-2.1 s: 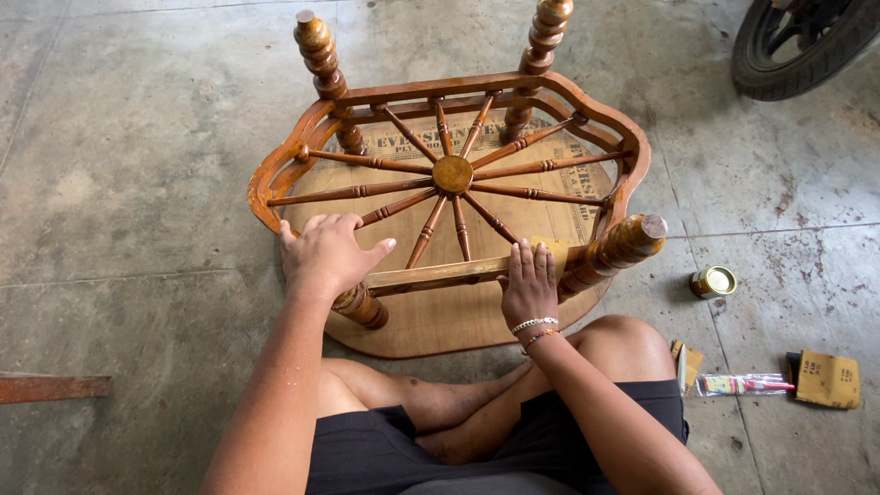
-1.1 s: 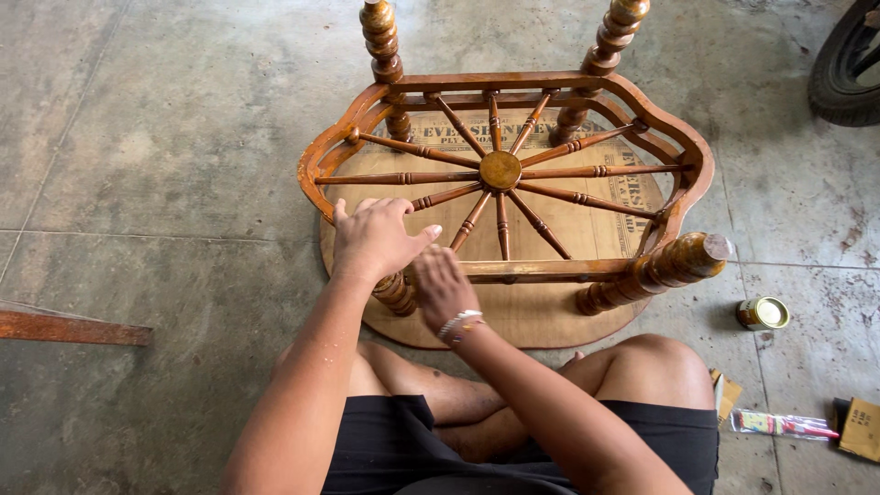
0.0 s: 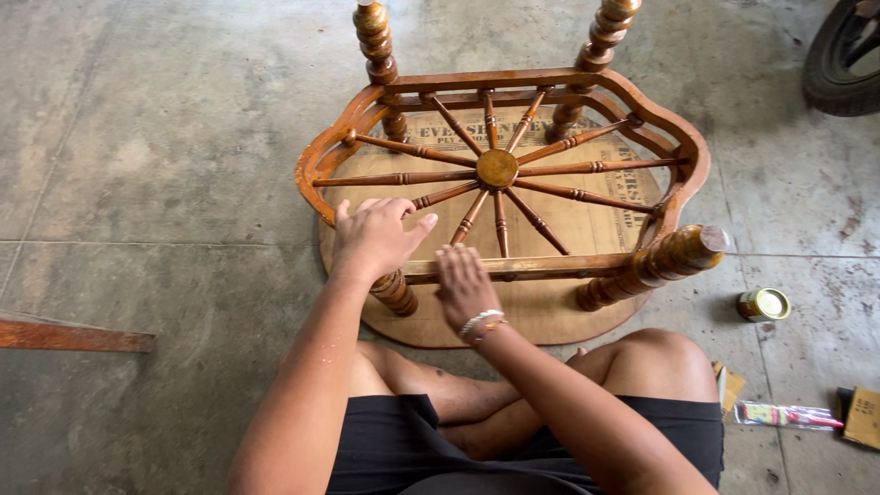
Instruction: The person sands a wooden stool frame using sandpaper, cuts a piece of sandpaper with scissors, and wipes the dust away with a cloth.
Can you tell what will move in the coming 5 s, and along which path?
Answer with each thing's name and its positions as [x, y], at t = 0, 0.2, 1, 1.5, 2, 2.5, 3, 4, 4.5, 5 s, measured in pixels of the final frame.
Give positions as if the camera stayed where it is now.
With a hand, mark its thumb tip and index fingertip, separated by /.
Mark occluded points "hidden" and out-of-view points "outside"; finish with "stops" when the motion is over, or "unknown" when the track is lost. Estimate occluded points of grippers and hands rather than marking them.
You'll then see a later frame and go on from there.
small piece of yellow-backed sandpaper: hidden [426, 256] [579, 254] [591, 255] [496, 254] [598, 246] [527, 249] [547, 248] [589, 249] [427, 254]
left hand: [434, 220]/[410, 211] [433, 225]/[405, 210] [429, 225]/[401, 208] [425, 227]/[393, 209] [423, 230]/[391, 212] [422, 229]/[387, 212] [423, 232]/[389, 210] [424, 233]/[389, 212] [426, 247]/[401, 215] [418, 255]/[405, 227]
right hand: [438, 290]/[442, 250] [415, 289]/[406, 255] [550, 274]/[573, 239] [586, 280]/[594, 253] [499, 287]/[493, 255] [588, 281]/[599, 248] [536, 280]/[532, 251] [553, 288]/[544, 250] [583, 293]/[584, 256] [426, 291]/[424, 252]

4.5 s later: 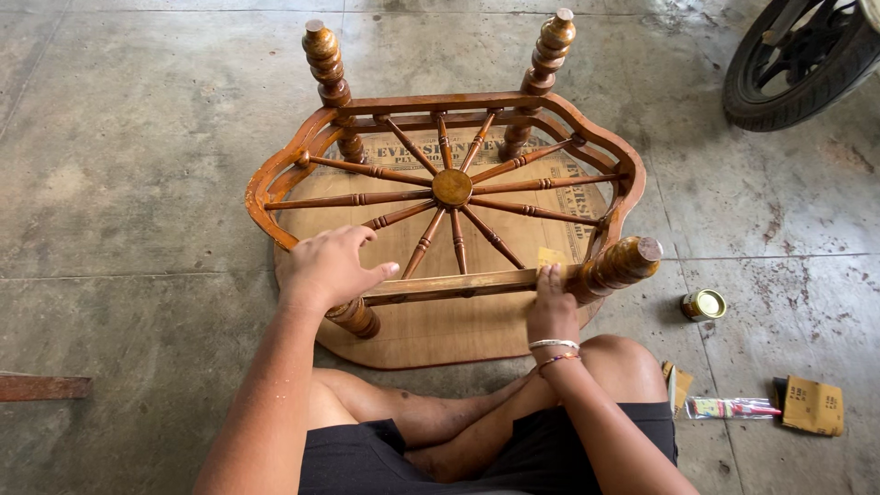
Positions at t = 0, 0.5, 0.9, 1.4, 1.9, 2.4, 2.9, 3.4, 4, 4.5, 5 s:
small piece of yellow-backed sandpaper: [551, 263] [395, 274] [395, 279] [547, 265] [454, 270] [464, 276] [533, 264] [385, 279] [554, 260] [535, 266] [537, 256]
left hand: [393, 267]/[367, 237] [385, 275]/[371, 248] [386, 268]/[368, 244] [385, 272]/[364, 241] [390, 270]/[366, 240] [388, 272]/[364, 243] [391, 263]/[369, 239] [394, 253]/[369, 236] [390, 251]/[366, 234] [456, 275]/[451, 260] [538, 293]/[558, 252]
right hand: [547, 305]/[547, 269] [396, 311]/[392, 272] [409, 312]/[393, 280] [551, 304]/[548, 267] [473, 307]/[458, 272] [485, 313]/[467, 278] [535, 297]/[534, 261] [380, 314]/[373, 276] [555, 294]/[556, 255] [515, 307]/[530, 260] [562, 282]/[565, 265]

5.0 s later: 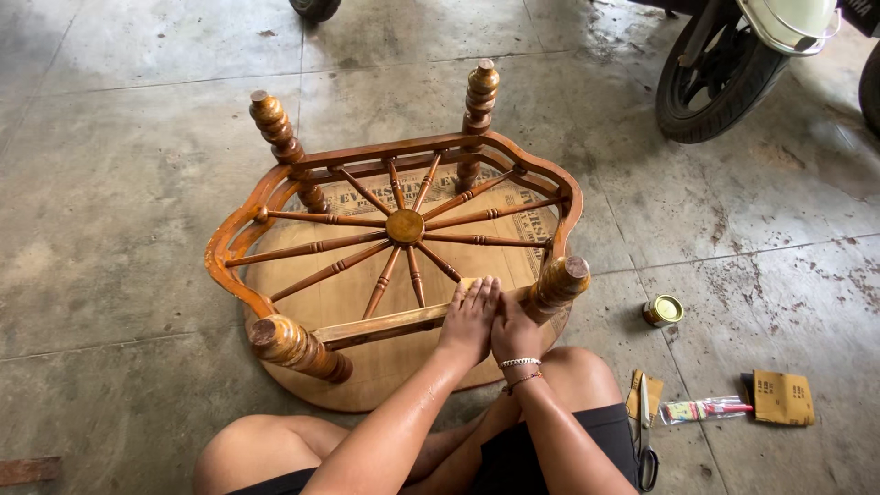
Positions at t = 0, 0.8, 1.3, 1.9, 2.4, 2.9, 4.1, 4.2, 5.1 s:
small piece of yellow-backed sandpaper: [474, 287] [508, 308] [504, 296] [499, 283] hidden hidden [501, 281] [493, 286] hidden
left hand: [479, 324]/[493, 282] [500, 314]/[514, 281] [508, 307]/[517, 280] [509, 318]/[516, 286] [515, 302]/[522, 275] [515, 308]/[523, 278] [514, 310]/[519, 277] [507, 323]/[513, 287] [493, 309]/[499, 297]
right hand: [501, 310]/[503, 293] [581, 291]/[573, 270] [584, 295]/[575, 274] [587, 288]/[573, 269] [586, 283]/[571, 270] [587, 286]/[574, 270] [589, 284]/[575, 270] [586, 284]/[571, 272] [585, 291]/[573, 274]

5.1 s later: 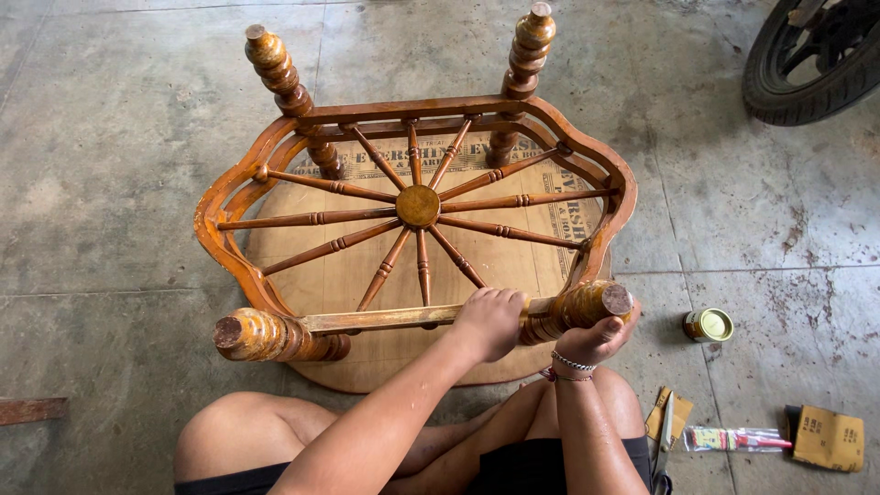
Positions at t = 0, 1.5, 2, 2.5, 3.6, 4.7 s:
left hand: [508, 316]/[517, 301] [521, 318]/[530, 300] [430, 327]/[454, 297] [436, 325]/[444, 298] [437, 324]/[449, 303] [413, 326]/[417, 308]

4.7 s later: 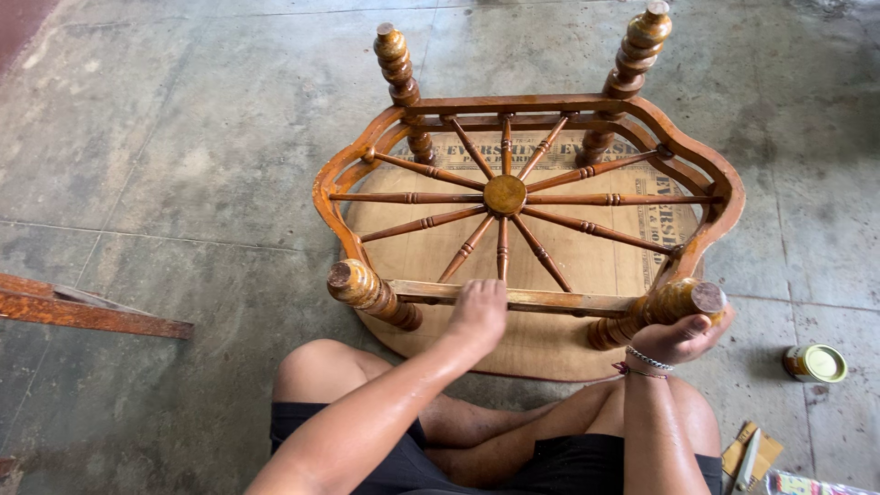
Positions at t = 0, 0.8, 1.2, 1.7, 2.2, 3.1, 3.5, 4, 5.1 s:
small piece of yellow-backed sandpaper: hidden hidden hidden hidden hidden hidden [506, 309] [553, 275] hidden
left hand: [491, 302]/[496, 287] [602, 309]/[611, 293] [488, 295]/[499, 280] [405, 293]/[397, 284] [424, 298]/[419, 299] [520, 298]/[534, 279] [487, 307]/[507, 287] [410, 238]/[387, 215] [416, 267]/[405, 232]
right hand: [705, 326]/[700, 294] [696, 321]/[692, 290] [700, 322]/[696, 289] [700, 321]/[697, 289] [704, 318]/[698, 289] [697, 323]/[719, 297] [529, 326]/[543, 305] [555, 266]/[557, 253] [392, 287]/[385, 265]

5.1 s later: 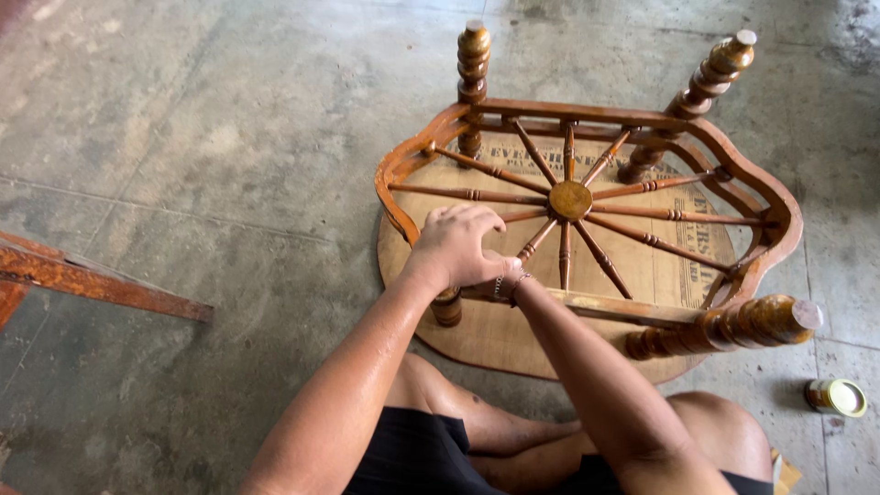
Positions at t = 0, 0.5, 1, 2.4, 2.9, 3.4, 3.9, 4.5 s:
small piece of yellow-backed sandpaper: hidden hidden hidden [541, 288] [527, 284] [567, 291] [645, 297] [637, 299]
left hand: [515, 265]/[500, 229] [514, 265]/[498, 225] [517, 265]/[497, 223] [524, 267]/[492, 219] [521, 263]/[494, 222] [522, 260]/[491, 212] stops
right hand: [456, 284]/[449, 261] [463, 284]/[460, 266] [499, 283]/[508, 283] [549, 291]/[546, 294] [528, 286]/[528, 289] [585, 295]/[574, 287] [665, 303]/[657, 305] [641, 323]/[645, 297]

